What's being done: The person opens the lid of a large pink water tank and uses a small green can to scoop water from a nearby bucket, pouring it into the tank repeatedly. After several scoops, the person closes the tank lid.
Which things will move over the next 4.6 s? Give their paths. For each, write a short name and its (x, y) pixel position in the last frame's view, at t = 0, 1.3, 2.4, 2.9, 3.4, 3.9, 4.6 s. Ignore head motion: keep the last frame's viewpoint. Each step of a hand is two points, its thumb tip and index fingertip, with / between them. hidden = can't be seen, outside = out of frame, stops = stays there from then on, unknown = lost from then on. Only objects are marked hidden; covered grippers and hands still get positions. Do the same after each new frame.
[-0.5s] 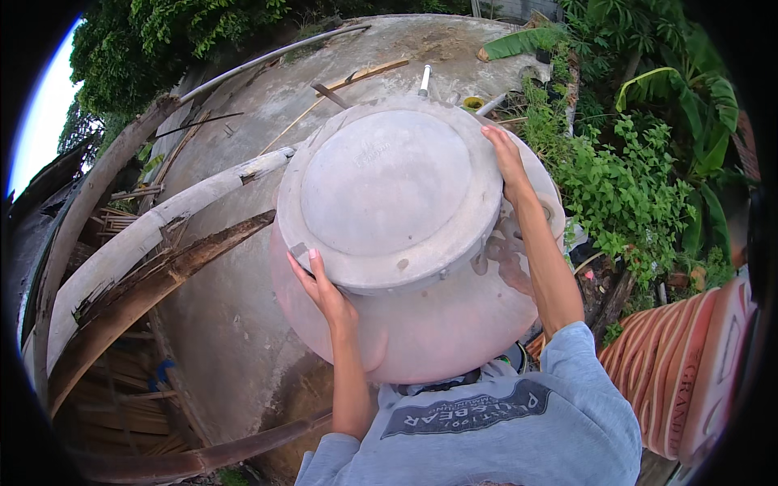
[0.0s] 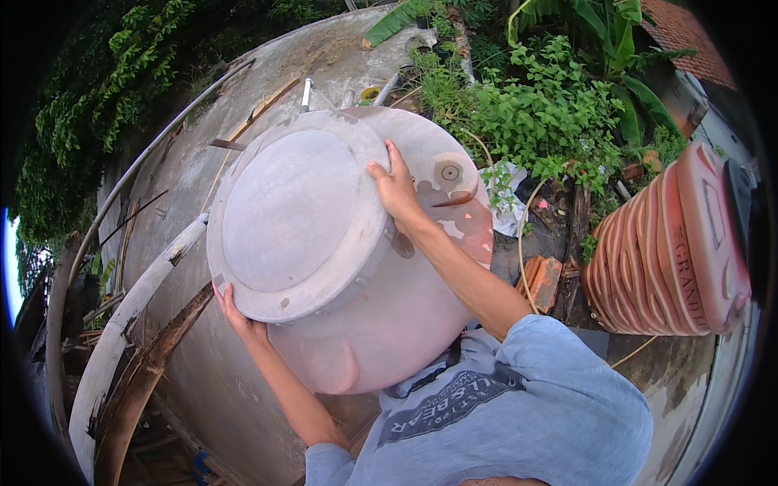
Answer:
round gray tank lid: (299, 216) (296, 216) (318, 214) stops
black plastic bucket: hidden (490, 320) (490, 320) (490, 320) (490, 320) (492, 321) (532, 399)
small green can: hidden (488, 318) (488, 318) (488, 318) (488, 318) (491, 312) (532, 395)
left hand: (229, 286)/(217, 276) (209, 234)/(222, 227) (236, 293)/(214, 284) (447, 307)/(438, 281) (442, 315)/(406, 281) (442, 311)/(423, 282) (443, 299)/(426, 270)
right hand: (370, 164)/(388, 144) (339, 255)/(387, 238) (438, 344)/(457, 320) (513, 378)/(512, 379) (506, 332)/(509, 337) (490, 324)/(491, 331) (529, 412)/(526, 414)

